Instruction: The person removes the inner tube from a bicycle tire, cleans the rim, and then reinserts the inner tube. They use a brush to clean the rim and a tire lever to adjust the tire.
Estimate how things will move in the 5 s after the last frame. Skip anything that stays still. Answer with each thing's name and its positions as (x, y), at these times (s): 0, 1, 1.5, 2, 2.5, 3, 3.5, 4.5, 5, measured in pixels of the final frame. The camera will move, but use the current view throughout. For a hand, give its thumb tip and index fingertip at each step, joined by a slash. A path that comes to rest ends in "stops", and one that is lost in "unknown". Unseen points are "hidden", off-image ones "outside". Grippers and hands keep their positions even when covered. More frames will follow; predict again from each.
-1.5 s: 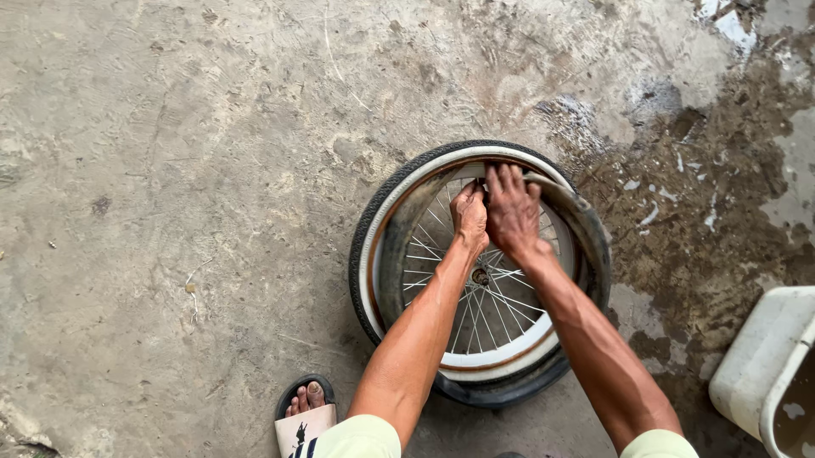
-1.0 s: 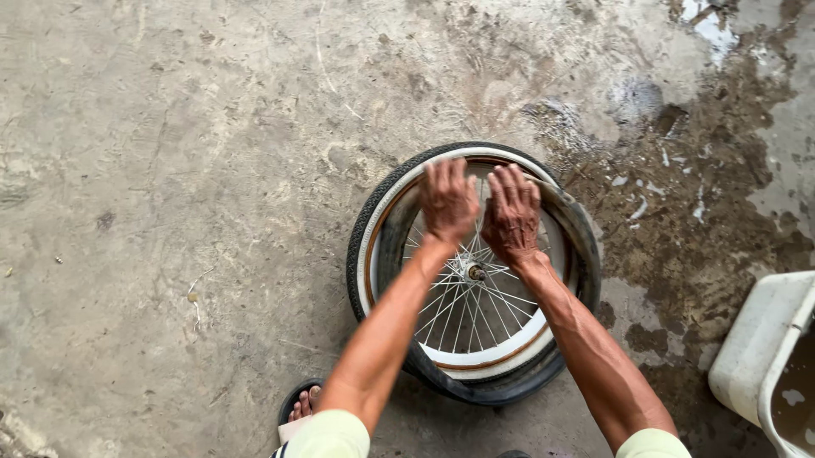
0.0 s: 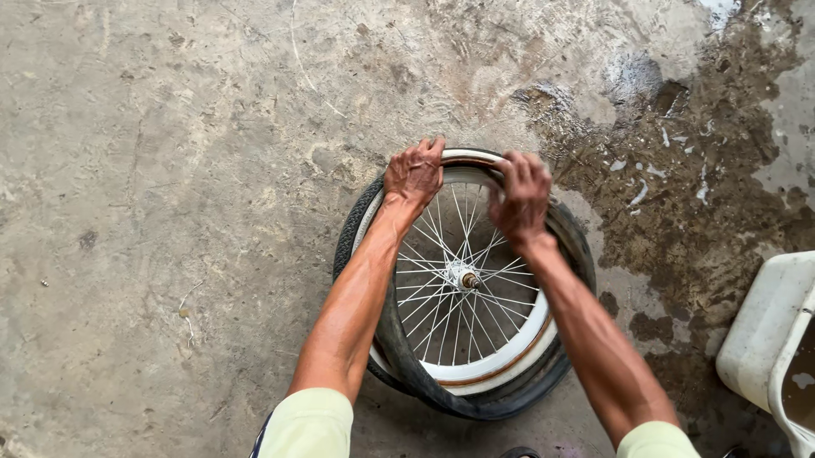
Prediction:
black rubber inner tube: (577, 254) (576, 245) (573, 247) (564, 256) (569, 245) (573, 246) (570, 242) (583, 352) (585, 354)
left hand: (431, 156)/(433, 154) (440, 159)/(442, 150) (446, 159)/(450, 156) (445, 193)/(453, 162) (476, 240)/(461, 236) (478, 237)/(472, 251) (478, 245)/(471, 247) (488, 247)/(473, 241) (491, 241)/(477, 243)
right hand: (490, 176)/(501, 165) (479, 188)/(464, 172) (479, 190)/(468, 175) (466, 206)/(460, 181) (478, 195)/(462, 180) (482, 193)/(463, 179) (487, 189)/(468, 178) (492, 199)/(466, 176) (489, 196)/(473, 183)

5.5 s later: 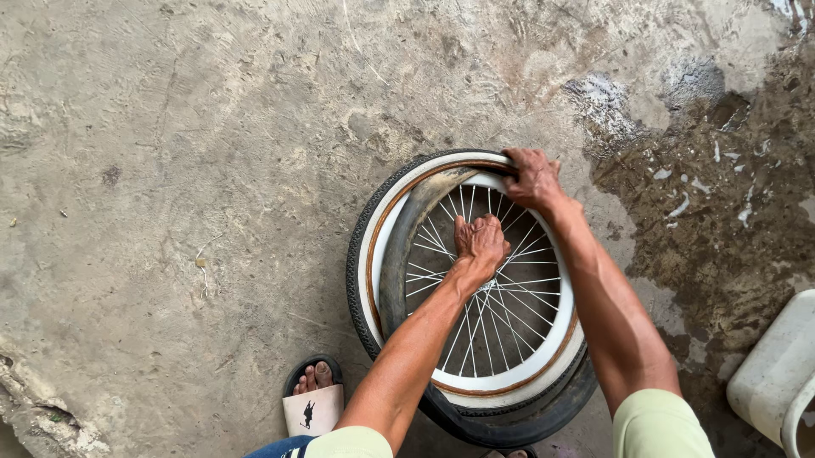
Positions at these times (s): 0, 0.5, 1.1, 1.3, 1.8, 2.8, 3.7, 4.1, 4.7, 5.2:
spoked bicycle wheel with whitewall tire: (479, 279) (477, 281) (476, 279) (474, 280) (470, 271) (514, 228) (514, 239) stops
black rubber inner tube: (578, 382) (585, 340) (591, 275) (591, 272) (589, 288) (662, 198) (664, 211) (663, 215) stops
left hand: (526, 224)/(512, 240) (517, 224)/(497, 225) (495, 245)/(489, 231) (483, 237)/(476, 228) (442, 176)/(428, 143) (413, 208)/(397, 190) (407, 201)/(397, 195) (415, 192)/(399, 175) (403, 203)/(398, 193) (405, 200)/(403, 195)
right hand: (505, 178)/(499, 152) (520, 172)/(518, 166) (519, 187)/(521, 187) (499, 212)/(511, 208) (498, 247)/(538, 240) (492, 196)/(499, 184) (436, 198)/(431, 192) (437, 196)/(434, 190) (432, 210)/(429, 204) (433, 209)/(429, 204)

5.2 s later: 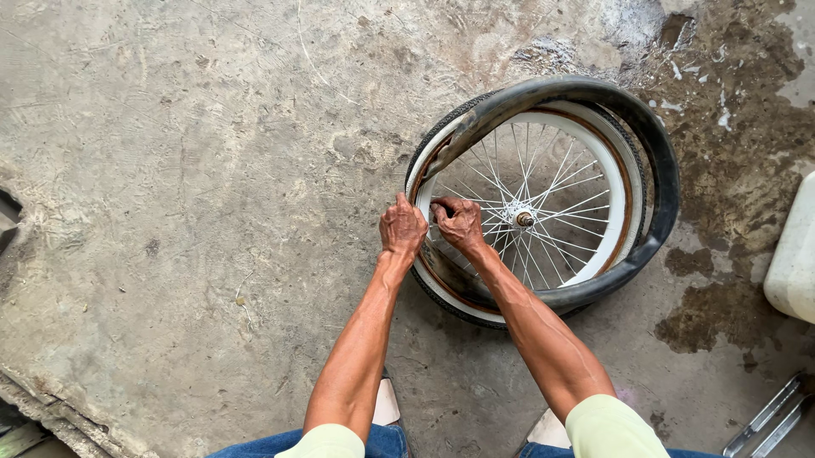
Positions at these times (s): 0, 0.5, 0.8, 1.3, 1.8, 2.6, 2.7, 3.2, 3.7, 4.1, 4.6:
spoked bicycle wheel with whitewall tire: (522, 218) (521, 216) (528, 215) (526, 212) (525, 205) stops
black rubber inner tube: (658, 150) (660, 145) (666, 146) (670, 155) (670, 170) (669, 176) (668, 177) (670, 176) (668, 172) (667, 177) (664, 184)
left hand: (410, 204)/(406, 200) (415, 210)/(403, 202) (420, 206)/(405, 197) (430, 211)/(402, 185) (420, 252)/(432, 245) (417, 232)/(433, 218) (409, 245)/(444, 223) (427, 256)/(437, 248) (434, 256)/(441, 250) (404, 234)/(433, 227) (424, 249)/(439, 243)
right hand: (437, 205)/(431, 202) (436, 204)/(431, 200) (444, 201)/(439, 198) (465, 256)/(469, 239) (470, 273)/(477, 264) (508, 288)/(514, 275) (507, 289)/(512, 273) (492, 283)/(496, 274) (485, 284)/(488, 278) (483, 282)/(485, 262) (479, 278)/(481, 268)

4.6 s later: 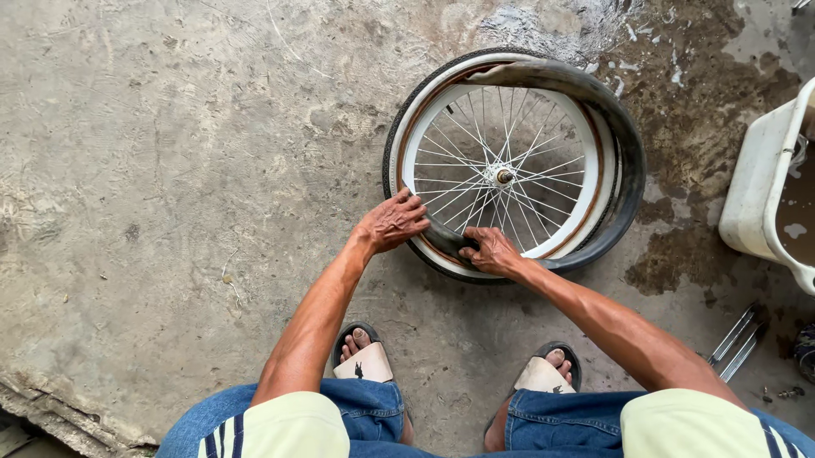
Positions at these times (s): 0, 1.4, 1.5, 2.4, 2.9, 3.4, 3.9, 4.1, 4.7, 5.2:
black rubber inner tube: (628, 146) (633, 153) (634, 152) (626, 160) (615, 171) (617, 173) (617, 179) (616, 179) (607, 191) (608, 196)
left hand: (407, 226)/(421, 219) (417, 243)/(420, 237) (417, 242)/(421, 236) (414, 236)/(428, 229) (403, 238)/(420, 224) (410, 232)/(426, 224) (412, 234)/(423, 228) (412, 234)/(423, 228) (403, 240)/(427, 223) (416, 235)/(432, 229)

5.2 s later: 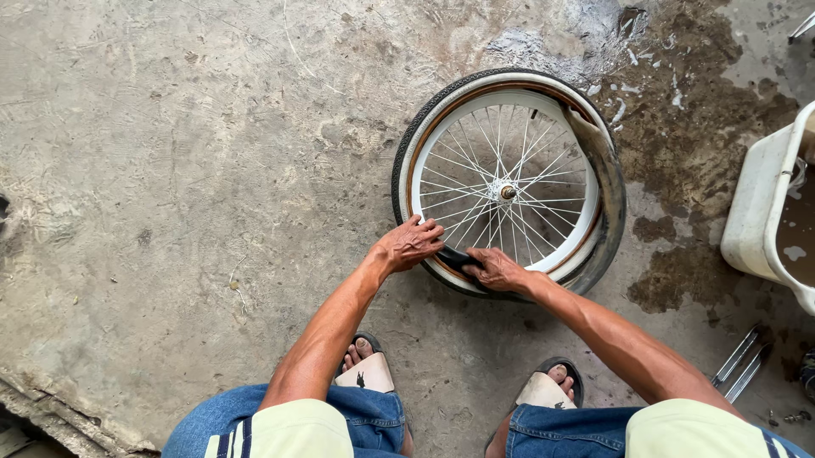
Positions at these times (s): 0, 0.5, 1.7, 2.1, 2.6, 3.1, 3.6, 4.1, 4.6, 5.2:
black rubber inner tube: (611, 214) (610, 215) (599, 229) (592, 239) (563, 260) (565, 265) (550, 275) (510, 294) (461, 262) (455, 261)
left hand: (421, 248)/(436, 242) (417, 254)/(431, 246) (417, 255)/(428, 245) (419, 259)/(426, 254) (387, 235)/(413, 217) (410, 233)/(435, 220) (402, 232)/(420, 222) (409, 262)/(432, 239) (421, 251)/(435, 242) (398, 234)/(414, 221)
right hand: (468, 264)/(470, 261) (454, 267)/(460, 263) (462, 255)/(468, 254) (448, 270)/(453, 267) (446, 275)/(458, 271) (458, 258)/(462, 253) (442, 267)/(456, 258) (455, 279)/(465, 277) (467, 263)/(472, 260) (464, 282)/(475, 275)

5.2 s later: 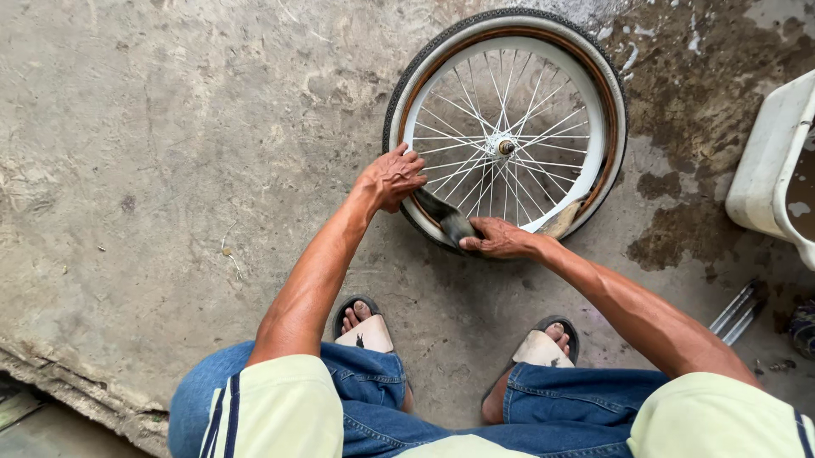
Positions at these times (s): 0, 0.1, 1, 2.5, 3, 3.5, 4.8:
spoked bicycle wheel with whitewall tire: (504, 142) (504, 148) (505, 168) (499, 158) stops
black rubber inner tube: (452, 223) (452, 226) (457, 248) (492, 254) (485, 254) (485, 252) (493, 257)
left hand: (394, 196)/(410, 182) (406, 197)/(422, 188) (409, 237)/(417, 232) (447, 260)/(463, 250) (439, 273)/(458, 256) (432, 285)/(449, 256) (460, 273)/(486, 257)
right hand: (461, 243)/(473, 236) (466, 239)/(474, 230) (468, 267)/(482, 254) (517, 258)/(513, 237) (507, 247)/(519, 243) (512, 259)/(528, 232) (519, 281)/(504, 261)

